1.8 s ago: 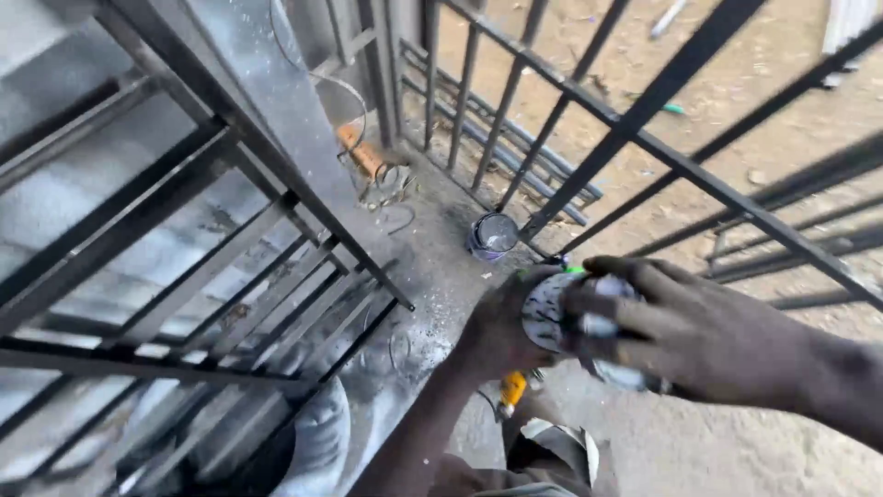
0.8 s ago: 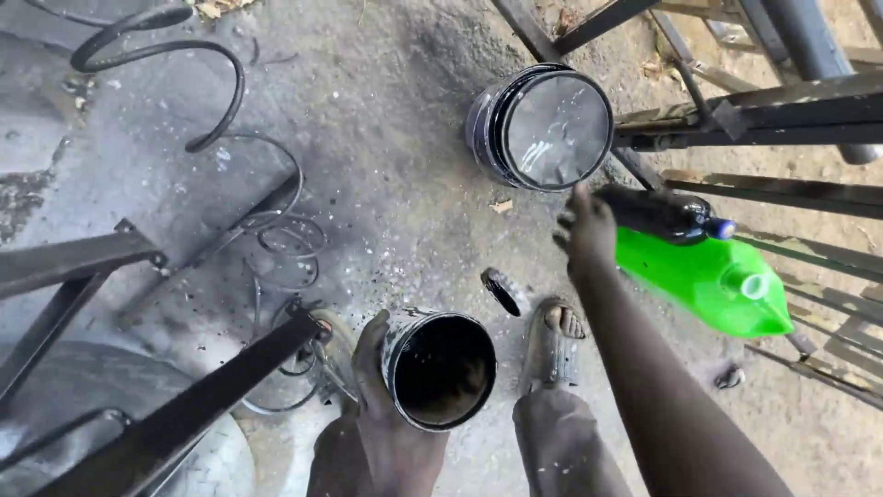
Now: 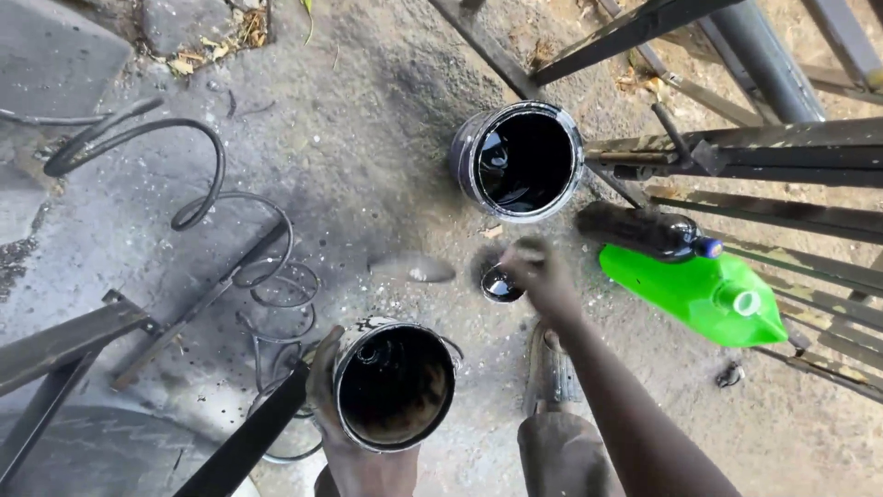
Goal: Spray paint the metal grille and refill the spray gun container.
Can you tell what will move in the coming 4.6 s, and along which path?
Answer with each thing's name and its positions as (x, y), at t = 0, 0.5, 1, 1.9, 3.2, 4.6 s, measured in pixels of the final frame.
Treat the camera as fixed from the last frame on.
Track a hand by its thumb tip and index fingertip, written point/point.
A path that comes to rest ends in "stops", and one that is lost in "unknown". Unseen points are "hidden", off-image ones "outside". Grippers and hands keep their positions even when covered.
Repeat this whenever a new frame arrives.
orange spray gun with white paint cup: (392, 381) (407, 372) (396, 367) (554, 369) (561, 356) (565, 367)
can of black paint: (519, 162) (473, 136) (556, 251) outside outside outside
left hand: (410, 369)/(335, 346) (422, 367)/(341, 339) (436, 372)/(328, 346) (519, 390)/(511, 339) (566, 367)/(521, 329) (550, 372)/(515, 331)
right hand: (502, 265)/(517, 244) (512, 175)/(521, 147) (627, 244)/(619, 153) (879, 490)/(749, 348) outside (759, 432)/(806, 494)

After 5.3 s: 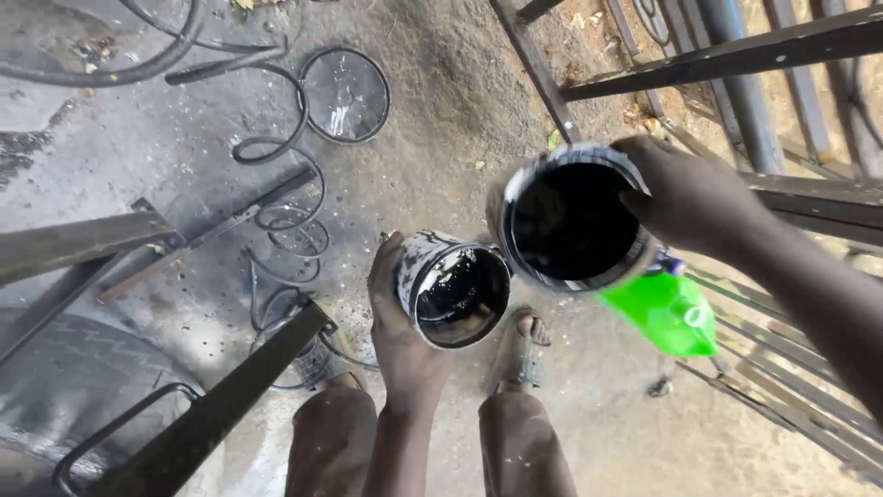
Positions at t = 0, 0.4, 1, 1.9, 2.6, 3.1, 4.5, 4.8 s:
orange spray gun with white paint cup: (447, 287) (429, 290) (460, 297) outside outside outside hidden hidden
white spray cup lid: (486, 262) (486, 262) (493, 260) outside hidden hidden hidden hidden
can of black paint: (573, 218) (498, 133) stops
left hand: (471, 299)/(399, 258) (458, 295)/(378, 250) (473, 300)/(407, 256) outside outside unknown
right hand: (620, 191)/(617, 153) (553, 159)/(551, 153) (505, 267)/(514, 266) outside outside unknown

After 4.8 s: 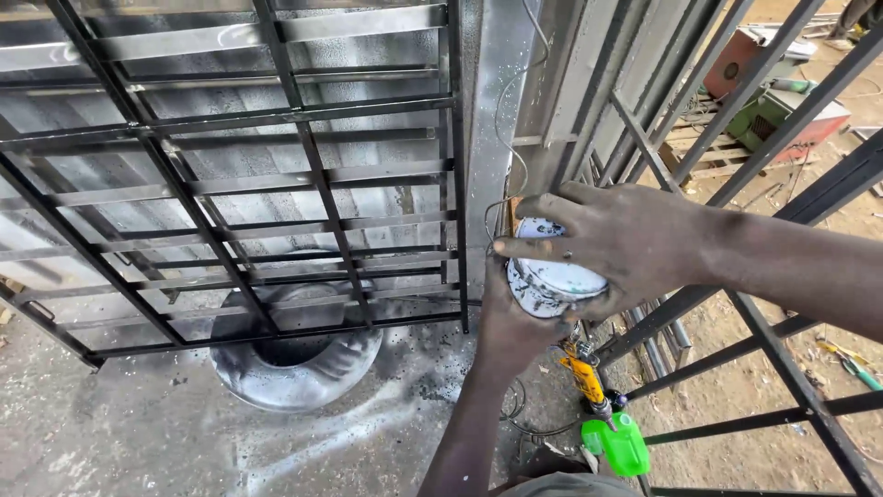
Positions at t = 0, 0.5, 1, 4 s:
orange spray gun with white paint cup: (546, 301) (528, 292) (530, 284) outside
white spray cup lid: (560, 262) (542, 245) (526, 233) outside
coiled air hose: (513, 400) (513, 400) (513, 400) outside
left hand: (581, 324)/(523, 240) (565, 306)/(509, 229) (551, 302)/(533, 243) outside
right hand: (568, 318)/(500, 240) (565, 311)/(495, 217) (497, 272)/(500, 197) outside

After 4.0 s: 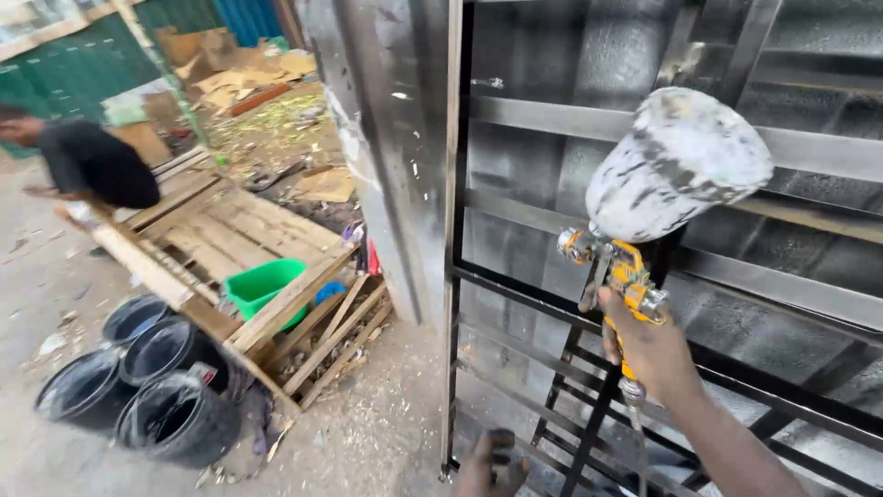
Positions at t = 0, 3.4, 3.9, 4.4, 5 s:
orange spray gun with white paint cup: (632, 221) (552, 50) (645, 149) (534, 348) (537, 385)
white spray cup lid: (706, 138) outside (658, 92) (551, 293) (584, 355)
right hand: (601, 294)/(586, 314) (562, 89)/(544, 151) (608, 269)/(611, 260) (522, 388)/(546, 408) (507, 427)/(523, 412)

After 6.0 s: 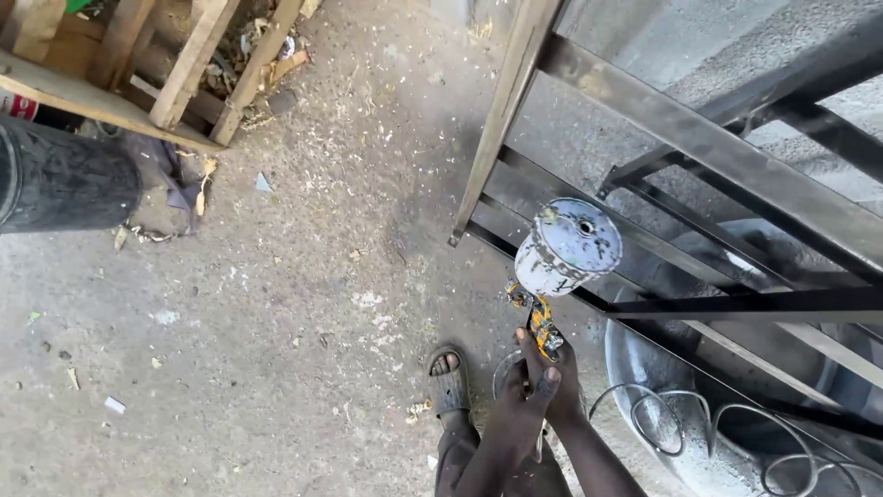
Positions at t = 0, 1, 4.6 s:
orange spray gun with white paint cup: (544, 279) (525, 294) hidden
white spray cup lid: (579, 235) (551, 255) hidden
left hand: (555, 368)/(545, 367) (523, 367)/(519, 375) unknown
right hand: (527, 351)/(519, 334) (502, 349)/(513, 349) unknown

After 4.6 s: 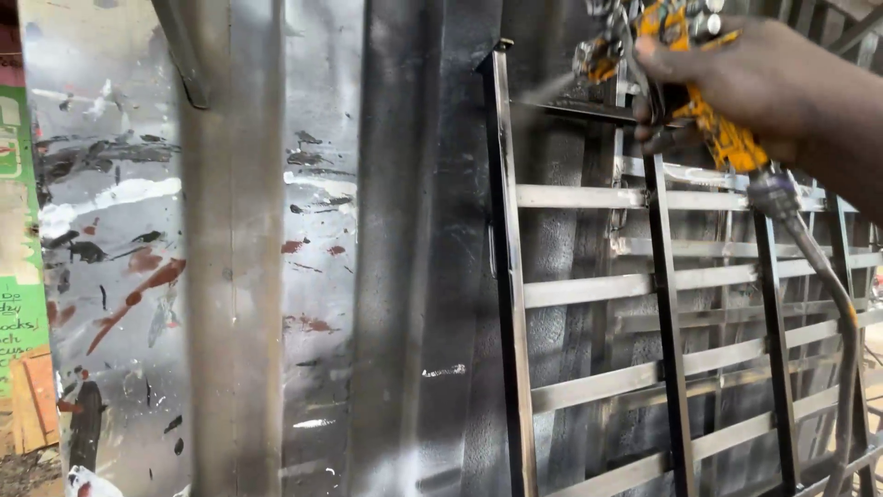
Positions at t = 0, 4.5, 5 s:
orange spray gun with white paint cup: (676, 62) (696, 309) (741, 310)
white spray cup lid: hidden (681, 172) (741, 161)
right hand: (636, 48)/(644, 73) (765, 366)/(737, 325) (791, 391)/(759, 397)

